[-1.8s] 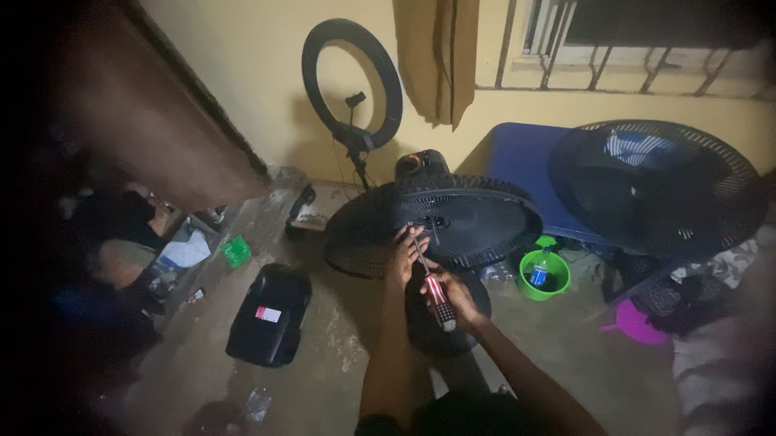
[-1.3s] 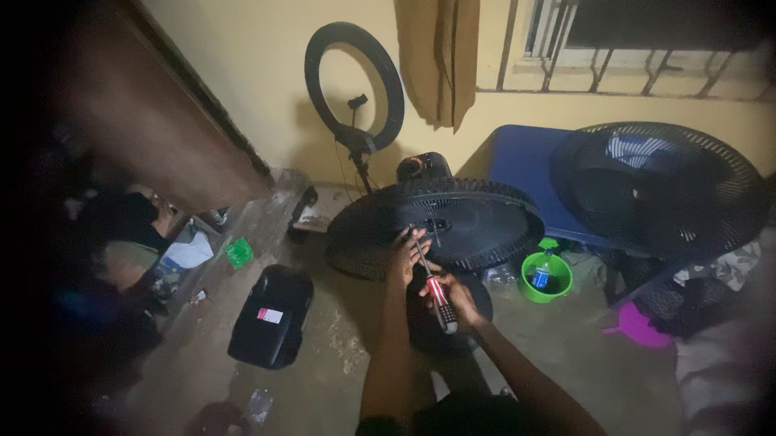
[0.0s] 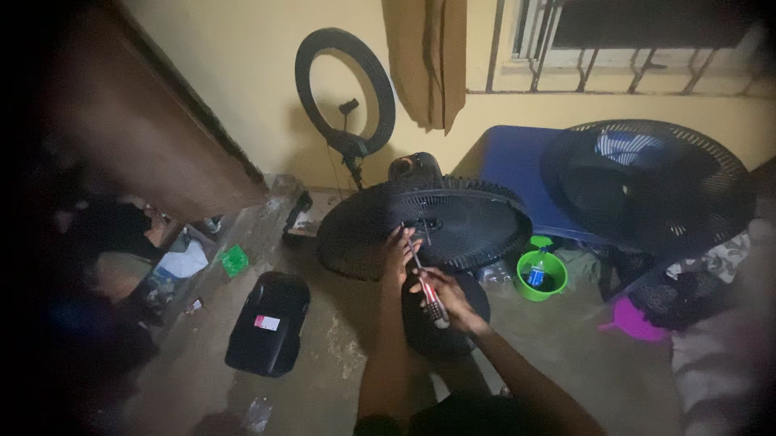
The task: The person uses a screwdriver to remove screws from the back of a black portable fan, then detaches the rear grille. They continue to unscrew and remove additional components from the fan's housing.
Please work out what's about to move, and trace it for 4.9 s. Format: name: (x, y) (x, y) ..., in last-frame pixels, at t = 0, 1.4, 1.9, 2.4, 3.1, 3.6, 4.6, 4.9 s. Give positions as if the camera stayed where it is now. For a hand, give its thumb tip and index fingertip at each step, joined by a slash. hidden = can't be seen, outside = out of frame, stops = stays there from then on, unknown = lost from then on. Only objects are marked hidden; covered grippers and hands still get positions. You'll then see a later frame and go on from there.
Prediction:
screwdriver with stars-and-stripes handle: (427, 286) (423, 277) (425, 275) (426, 278) (442, 283) (434, 276) (439, 204) (428, 209)
black rear fan grille: (424, 226) (424, 226) (424, 226) (424, 226) (415, 232) (412, 236) (415, 243) (419, 244)
right hand: (425, 278)/(415, 275) (428, 273)/(417, 270) (429, 273)/(419, 263) (428, 278)/(420, 271) (446, 278)/(437, 281) (434, 291)/(438, 289) (435, 215)/(448, 182) (425, 220)/(434, 182)

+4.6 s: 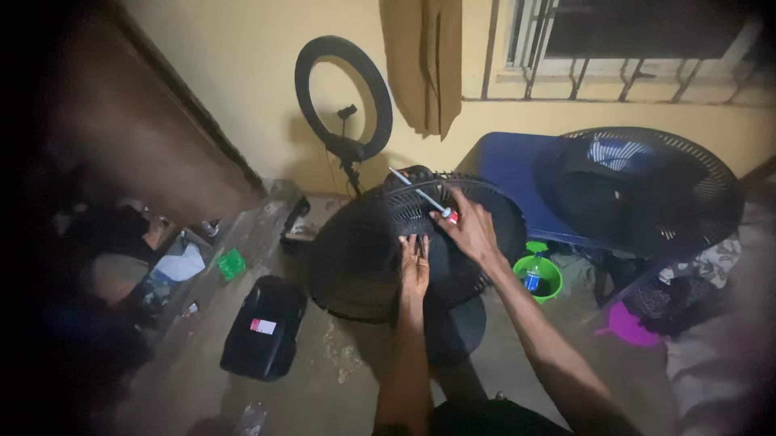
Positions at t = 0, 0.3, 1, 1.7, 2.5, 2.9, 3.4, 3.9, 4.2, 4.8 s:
screwdriver with stars-and-stripes handle: (439, 207) (428, 212) (429, 246) (440, 250) (490, 295) (557, 321) (698, 299) (731, 245) (729, 232) (722, 222)
black rear fan grille: (416, 246) (420, 247) (433, 258) stops
left hand: (401, 240)/(406, 229) (398, 241)/(409, 232) (404, 237)/(419, 235) (415, 241)/(422, 236) (451, 290)/(454, 281) (522, 308)/(525, 301) (646, 288)/(640, 277) (693, 221)/(688, 225) (708, 201)/(703, 210) (713, 193)/(717, 182)
right hand: (435, 218)/(447, 186) (425, 223)/(434, 185) (424, 249)/(422, 242) (434, 248)/(433, 244) (470, 296)/(464, 286) (535, 309)/(528, 304) (669, 290)/(668, 290) (711, 236)/(702, 235) (709, 225)/(698, 225) (709, 210)/(695, 209)

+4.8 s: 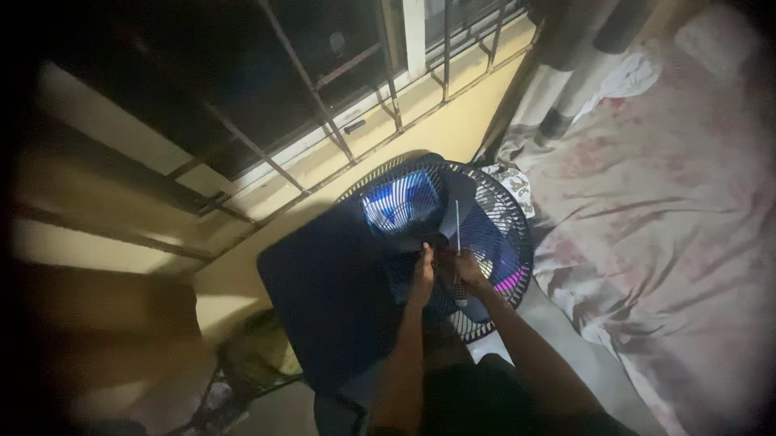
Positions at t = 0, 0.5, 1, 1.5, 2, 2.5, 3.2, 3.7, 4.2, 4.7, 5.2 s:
screwdriver with stars-and-stripes handle: (458, 254) (468, 254) (446, 324) outside outside outside outside (527, 390) (514, 312) (508, 302) (505, 300)
black rear fan grille: outside outside outside outside outside outside (331, 403) (394, 262) (424, 232) stops
left hand: (432, 253)/(431, 233) (408, 248)/(424, 242) (401, 326)/(405, 307) outside outside outside outside (375, 397)/(370, 387) (410, 321)/(420, 315) (432, 328)/(421, 310) (414, 316)/(397, 306)
right hand: (444, 251)/(436, 252) (453, 259)/(445, 253) (429, 333)/(419, 328) outside outside outside outside (508, 386)/(513, 375) (507, 302)/(506, 296) (501, 289)/(495, 288) (486, 291)/(498, 283)

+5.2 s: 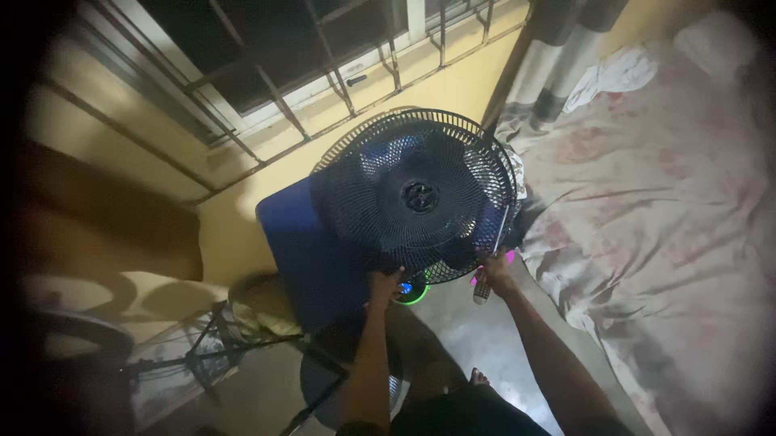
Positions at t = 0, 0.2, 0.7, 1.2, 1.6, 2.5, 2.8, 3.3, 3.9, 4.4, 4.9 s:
screwdriver with stars-and-stripes handle: (493, 257) (496, 255) (411, 280) outside outside outside outside outside outside outside outside
black rear fan grille: (417, 195) (416, 194) (389, 191) stops
left hand: (404, 267)/(389, 259) (400, 269)/(390, 263) (364, 270)/(367, 261) outside outside outside outside outside outside outside (204, 431)/(213, 418)
right hand: (476, 247)/(488, 241) (485, 245)/(494, 243) (413, 284)/(409, 266) outside outside outside outside outside outside outside outside

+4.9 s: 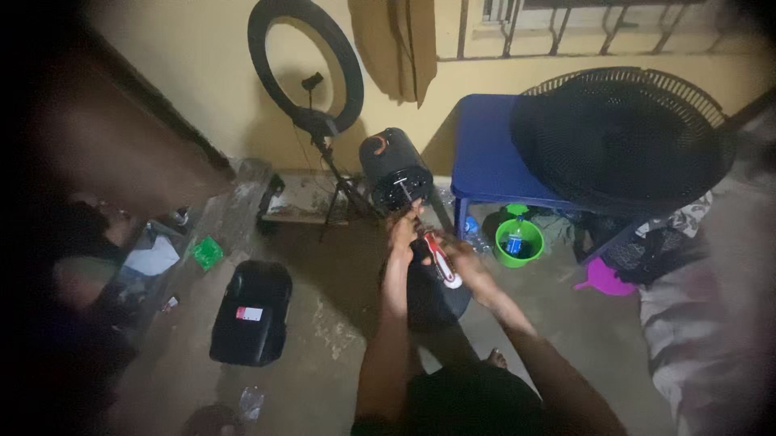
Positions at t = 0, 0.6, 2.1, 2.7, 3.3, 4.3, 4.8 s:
left hand: (418, 203)/(421, 201) (415, 202)/(422, 198) (409, 199)/(421, 191) (408, 203)/(412, 199) (435, 226)/(425, 200) (428, 227)/(419, 196) (431, 221)/(420, 196)
right hand: (445, 246)/(435, 234) (445, 243)/(435, 244) (441, 238)/(433, 227) (450, 248)/(446, 233) stops

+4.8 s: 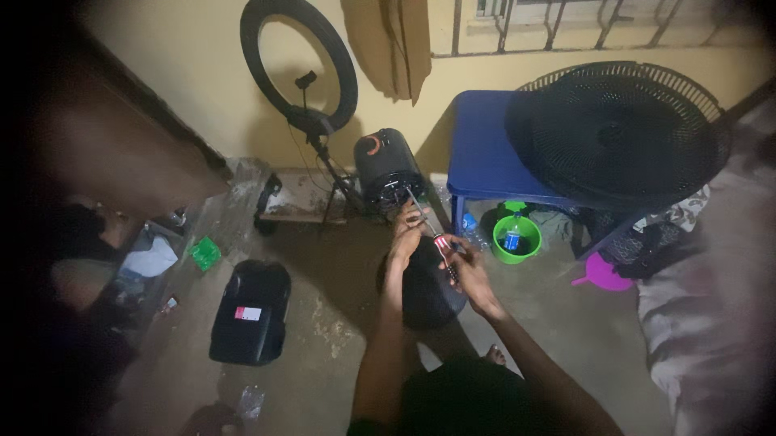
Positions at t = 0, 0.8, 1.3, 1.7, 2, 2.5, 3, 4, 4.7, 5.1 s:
left hand: (427, 221)/(415, 196) (428, 208)/(427, 207) (431, 211)/(437, 211) (433, 214)/(421, 201) (432, 216)/(417, 199) (429, 215)/(416, 199) (428, 212)/(419, 196) (426, 214)/(420, 199) stops

